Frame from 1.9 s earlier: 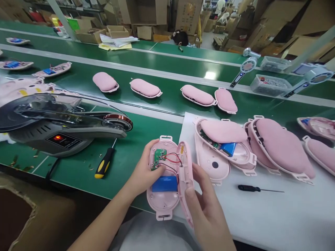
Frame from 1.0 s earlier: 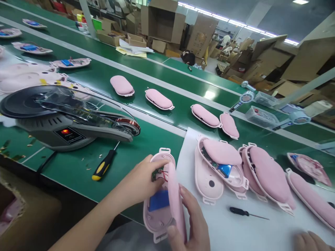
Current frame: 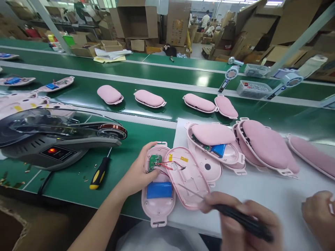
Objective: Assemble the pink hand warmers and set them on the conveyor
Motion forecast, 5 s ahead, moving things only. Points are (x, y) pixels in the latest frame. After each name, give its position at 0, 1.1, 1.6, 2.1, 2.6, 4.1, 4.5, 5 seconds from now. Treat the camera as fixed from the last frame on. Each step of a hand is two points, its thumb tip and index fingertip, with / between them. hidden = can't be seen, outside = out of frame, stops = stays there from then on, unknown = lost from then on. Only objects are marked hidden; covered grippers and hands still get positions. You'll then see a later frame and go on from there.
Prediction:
pink hand warmer: (172, 181) (169, 181) (169, 181) (171, 181) (165, 184) (166, 171) (166, 170) (162, 172)
small black screwdriver: (225, 209) (172, 181) (174, 180) (243, 197) (256, 205) stops
left hand: (160, 168)/(157, 144) (160, 170)/(159, 145) (159, 170)/(158, 146) (162, 166)/(158, 146) (152, 162)/(149, 145) (157, 158)/(166, 158) (155, 159)/(164, 158) (150, 162)/(159, 148)
right hand: (218, 210)/(216, 201) (171, 183)/(167, 181) (172, 182)/(169, 178) (245, 204)/(233, 191) (188, 202)/(190, 216) (173, 176)/(175, 164) (177, 173)/(179, 164) (168, 174)/(172, 164)

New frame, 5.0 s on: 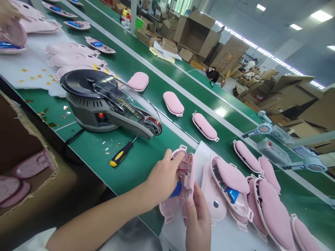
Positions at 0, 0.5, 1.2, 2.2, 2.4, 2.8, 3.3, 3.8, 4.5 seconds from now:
pink hand warmer: (181, 185) (186, 186) (184, 190) (230, 219) (223, 221) outside (198, 211) (194, 202) (184, 193)
left hand: (173, 169)/(183, 160) (185, 173)/(189, 147) (199, 169)/(191, 159) (206, 218)/(210, 173) (220, 226)/(208, 159) (222, 204)/(222, 189) (181, 213)/(198, 206) (181, 193)/(191, 192) (174, 191)/(181, 185)

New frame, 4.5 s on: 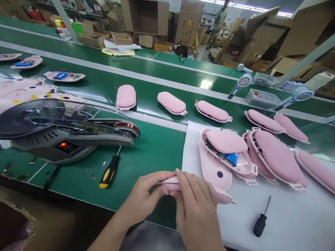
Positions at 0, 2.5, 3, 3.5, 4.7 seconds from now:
pink hand warmer: (178, 185) (204, 96) (242, 109) stops
pink hand warmer: (172, 103) (172, 103) (178, 95) (167, 173) (172, 192)
right hand: (183, 190)/(176, 176) (193, 101)/(196, 98) (174, 111)/(175, 96) (177, 177)/(173, 163) (194, 193)/(193, 203)

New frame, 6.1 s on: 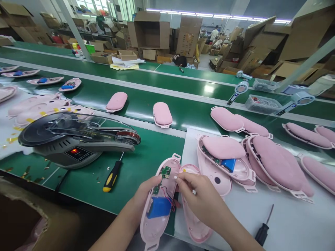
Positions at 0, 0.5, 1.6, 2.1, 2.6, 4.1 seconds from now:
small black screwdriver: (265, 227) (265, 227) (265, 227) (265, 227) (265, 227) (279, 245)
pink hand warmer: (169, 201) (171, 201) (177, 201) (175, 203) (177, 206) hidden
left hand: (162, 176)/(181, 182) (165, 180)/(182, 169) (171, 173)/(182, 173) (169, 174)/(181, 184) (168, 182)/(179, 165) unknown
right hand: (180, 180)/(183, 195) (178, 182)/(178, 190) (182, 176)/(179, 177) (181, 176)/(182, 184) (182, 187)/(181, 192) (265, 238)/(258, 235)

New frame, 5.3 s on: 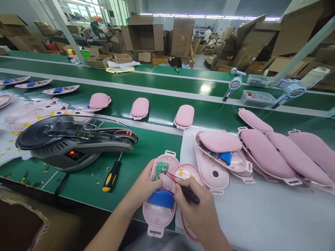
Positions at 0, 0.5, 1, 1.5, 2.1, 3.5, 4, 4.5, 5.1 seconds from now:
small black screwdriver: (182, 187) (177, 191) (216, 211) (254, 230) (274, 234) stops
pink hand warmer: (169, 195) (168, 194) (172, 198) (174, 202) (174, 196) (173, 187) (160, 183) (164, 241) (170, 201)
left hand: (162, 184)/(166, 163) (162, 184)/(166, 162) (165, 190)/(171, 166) (165, 184)/(167, 164) (165, 177)/(160, 159) (166, 174)/(173, 164) (158, 151)/(155, 148) unknown

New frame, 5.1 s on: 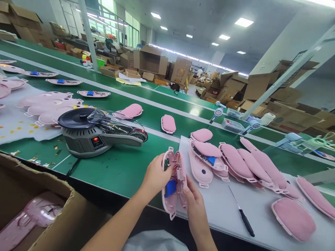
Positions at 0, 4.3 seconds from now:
pink hand warmer: (174, 183) (184, 172)
right hand: (185, 182)/(181, 172) (195, 169)/(197, 156)

